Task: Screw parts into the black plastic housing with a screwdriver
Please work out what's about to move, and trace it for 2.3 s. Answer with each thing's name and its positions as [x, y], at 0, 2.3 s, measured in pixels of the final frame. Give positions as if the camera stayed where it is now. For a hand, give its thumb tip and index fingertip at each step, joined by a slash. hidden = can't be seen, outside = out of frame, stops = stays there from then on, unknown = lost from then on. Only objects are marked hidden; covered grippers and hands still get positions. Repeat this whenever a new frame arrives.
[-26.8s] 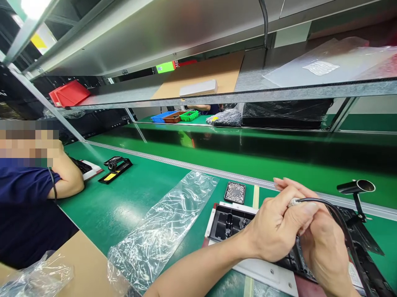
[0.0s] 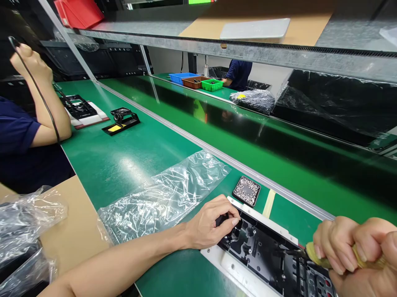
right hand: [386, 240]/[365, 261] [373, 231]/[359, 258]

